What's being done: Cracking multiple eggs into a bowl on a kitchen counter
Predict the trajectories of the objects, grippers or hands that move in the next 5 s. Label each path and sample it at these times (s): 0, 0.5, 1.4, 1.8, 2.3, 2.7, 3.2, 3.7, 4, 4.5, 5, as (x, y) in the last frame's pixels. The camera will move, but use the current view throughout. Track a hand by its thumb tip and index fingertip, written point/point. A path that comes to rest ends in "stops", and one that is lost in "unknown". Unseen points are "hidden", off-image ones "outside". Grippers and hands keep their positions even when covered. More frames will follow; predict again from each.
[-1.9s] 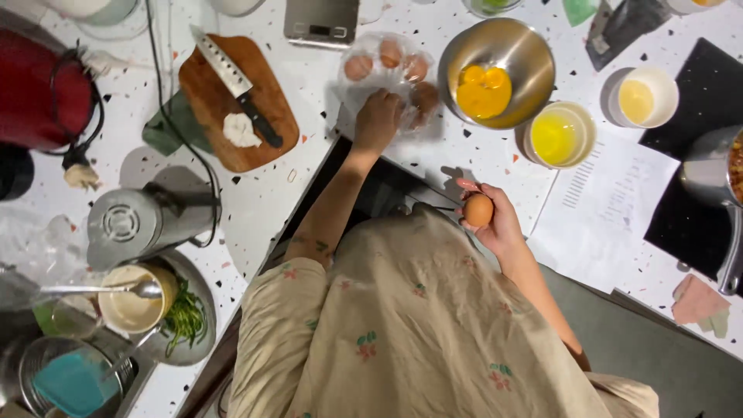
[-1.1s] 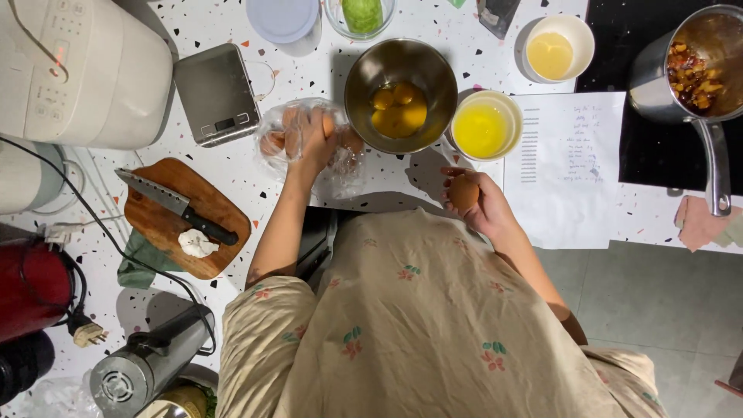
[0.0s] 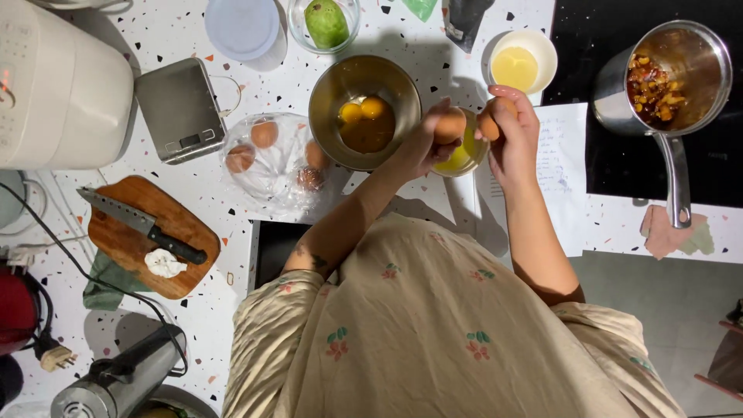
brown egg: (493, 120) (478, 153) (469, 159) (466, 160) (468, 159) (474, 158) (482, 158) (489, 158) (491, 157) (494, 155) (488, 157)
brown egg: (448, 125) (458, 130) (454, 133) (452, 133) (452, 136) (458, 126) (469, 126) (474, 126) (473, 123) (474, 121) (465, 124)
left hand: (450, 99)/(460, 129) (470, 111)/(463, 131) (458, 131)/(451, 128) (454, 132)/(446, 138) (457, 125)/(435, 133) (454, 110)/(446, 127) (439, 117)/(431, 128) (447, 124)/(447, 112) (453, 129)/(456, 100) (451, 135)/(456, 108) (452, 138)/(459, 116)
right hand: (496, 105)/(492, 92) (463, 133)/(462, 122) (465, 145)/(449, 133) (459, 142)/(448, 141) (463, 141)/(452, 138) (468, 138)/(455, 133) (478, 138)/(465, 132) (484, 138)/(473, 129) (485, 137)/(475, 125) (488, 135)/(476, 119) (480, 134)/(469, 112)

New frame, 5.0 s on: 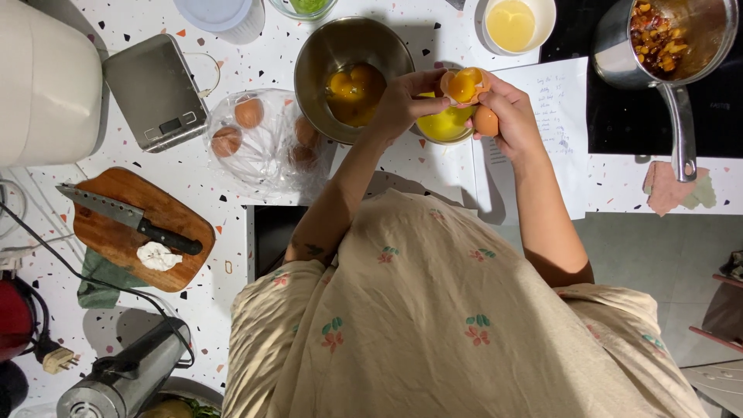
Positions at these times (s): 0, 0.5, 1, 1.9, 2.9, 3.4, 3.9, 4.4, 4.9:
brown egg: (488, 121) (481, 120) (506, 104) (473, 126) (488, 110) (509, 106) (471, 129) (485, 113) (491, 122)
brown egg: (462, 86) (459, 88) (447, 88) (454, 89) (463, 85) (455, 86) (461, 90) (460, 88) (439, 86)
left hand: (449, 102)/(455, 78) (445, 110)/(456, 80) (440, 108)/(451, 76) (440, 102)/(450, 65) (455, 102)/(458, 76) (450, 103)/(454, 73) (448, 96)/(461, 66) (450, 106)/(457, 81) (437, 106)/(441, 70)
right hand: (478, 96)/(465, 73) (478, 101)/(468, 72) (494, 96)/(504, 56) (468, 106)/(455, 83) (479, 101)/(479, 66) (497, 94)/(509, 56) (468, 104)/(462, 82) (470, 105)/(478, 68) (495, 95)/(504, 62)

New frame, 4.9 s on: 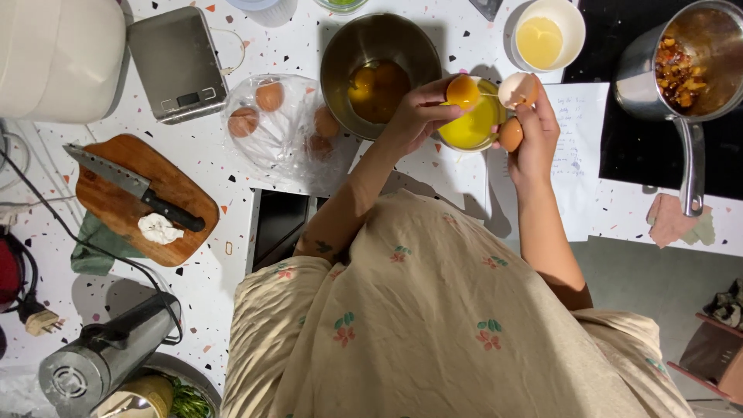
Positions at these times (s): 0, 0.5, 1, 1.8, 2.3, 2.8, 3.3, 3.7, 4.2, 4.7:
brown egg: (511, 134) (504, 144) (458, 164) (248, 391) (234, 388) (296, 302) (433, 215) (447, 187) (521, 130) (486, 116)
brown egg: (464, 92) (512, 102) (444, 128) (218, 395) outside hidden hidden hidden hidden hidden
brown egg: (243, 121) (243, 121) (243, 121) (243, 121) (243, 121) (243, 121) (244, 123) (244, 126) (429, 128) (458, 121)
clear plastic egg bag: (282, 129) (282, 129) (282, 129) (282, 129) (282, 129) (282, 129) (280, 126) (277, 126) (271, 139) (271, 139)
left hand: (461, 111)/(469, 76) (360, 95)/(372, 81) (371, 110)/(366, 82) (210, 405)/(208, 398) outside outside (259, 126)/(263, 120) (261, 136)/(241, 118) (444, 121)/(432, 129) (475, 94)/(477, 108)
right hand: (519, 107)/(531, 75) (513, 121)/(527, 89) (452, 142)/(451, 111) (225, 396)/(203, 393) (205, 398)/(204, 382) (284, 287)/(271, 290) (431, 196)/(410, 191) (450, 169)/(433, 165) (507, 121)/(532, 96) (475, 110)/(490, 85)

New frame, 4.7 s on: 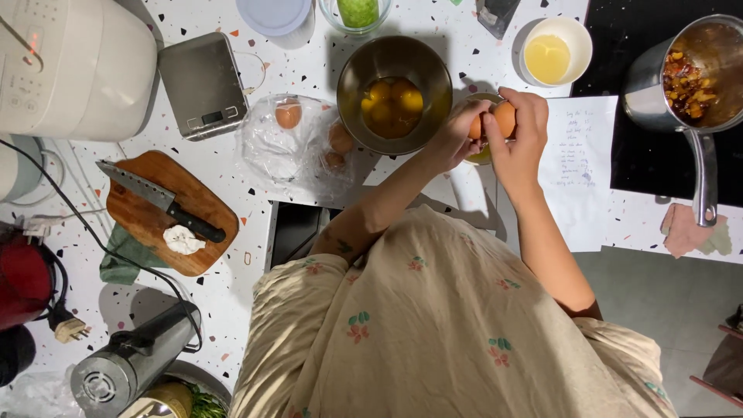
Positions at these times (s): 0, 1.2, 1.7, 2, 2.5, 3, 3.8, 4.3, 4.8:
brown egg: (502, 118) (492, 128) (491, 132) (487, 135) (486, 135) (486, 134) (488, 131) (495, 123) (501, 114)
brown egg: (474, 125) hidden hidden hidden hidden hidden hidden (452, 133) (450, 131)
left hand: (490, 99)/(493, 112) (491, 141)/(486, 123) (491, 140)/(475, 129) (485, 139)/(478, 132) (485, 135)/(473, 132) (486, 133)/(473, 133) (488, 128)/(473, 126) (482, 125)/(478, 125) (477, 118)/(478, 119)
right hand: (492, 113)/(505, 89) (493, 138)/(498, 116) (487, 136)/(488, 117) (486, 135)/(484, 115) (486, 137)/(485, 116) (490, 135)/(487, 115) (494, 133)/(490, 113) (509, 130)/(503, 109) (524, 127)/(511, 101)

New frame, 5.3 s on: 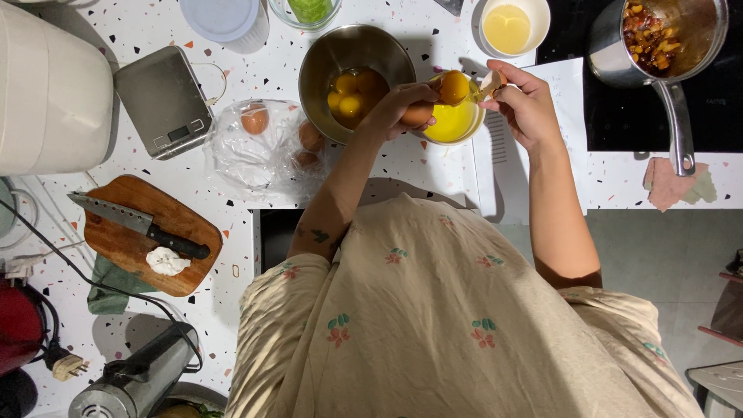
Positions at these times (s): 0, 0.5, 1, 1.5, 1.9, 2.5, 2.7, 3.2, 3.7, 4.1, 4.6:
left hand: (436, 94)/(439, 99) (446, 92)/(451, 78) (448, 95)/(451, 79) (436, 94)/(427, 58) (453, 95)/(448, 92) (447, 96)/(453, 79) (444, 95)/(449, 74) (448, 95)/(446, 71) (448, 100)/(433, 103) (433, 93)/(422, 65) (453, 96)/(449, 79)
right hand: (495, 95)/(487, 66) (475, 102)/(471, 74) (471, 113)/(461, 82) (481, 109)/(473, 77) (480, 104)/(477, 69) (498, 90)/(491, 43) (513, 81)/(518, 34) (479, 98)/(486, 56) (456, 106)/(458, 76) (465, 107)/(465, 76) (476, 93)/(482, 59)

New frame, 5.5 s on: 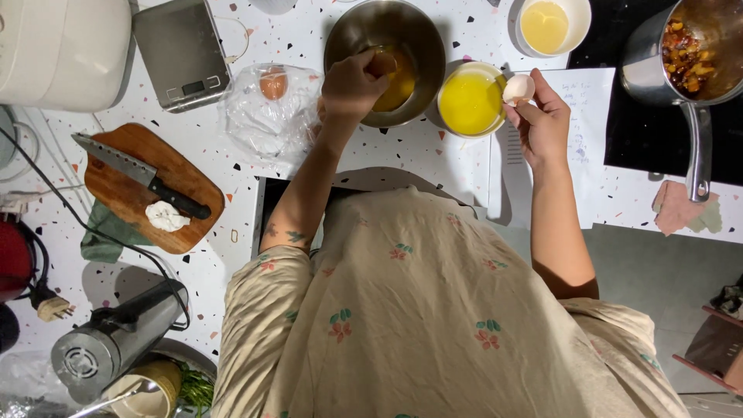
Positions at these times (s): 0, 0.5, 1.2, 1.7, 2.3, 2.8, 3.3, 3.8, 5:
brown egg: (518, 88) (467, 83) (238, 296) outside hidden hidden hidden hidden hidden
brown egg: hidden hidden (248, 323) outside outside (266, 265) (365, 103) (481, 69) hidden
brown egg: (273, 84) (273, 84) (273, 84) hidden hidden (300, 41) (412, 48) (562, 50) (513, 87)
clear plastic egg bag: (273, 114) (273, 114) (277, 120) (315, 70) (297, 83) (307, 72) (291, 71) stops
left hand: (389, 76)/(381, 62) (413, 112)/(405, 95) (254, 322)/(258, 309) outside outside (237, 256)/(256, 238) (351, 77)/(360, 78) (490, 33)/(499, 46) (512, 107)/(498, 96)
right hand: (516, 102)/(533, 73) (477, 90)/(484, 57) (310, 137)/(305, 134) (295, 62)/(310, 48) (284, 87)/(290, 51) (288, 45)/(293, 36) (408, 74)/(411, 24) (552, 70)/(574, 28) (510, 104)/(506, 75)

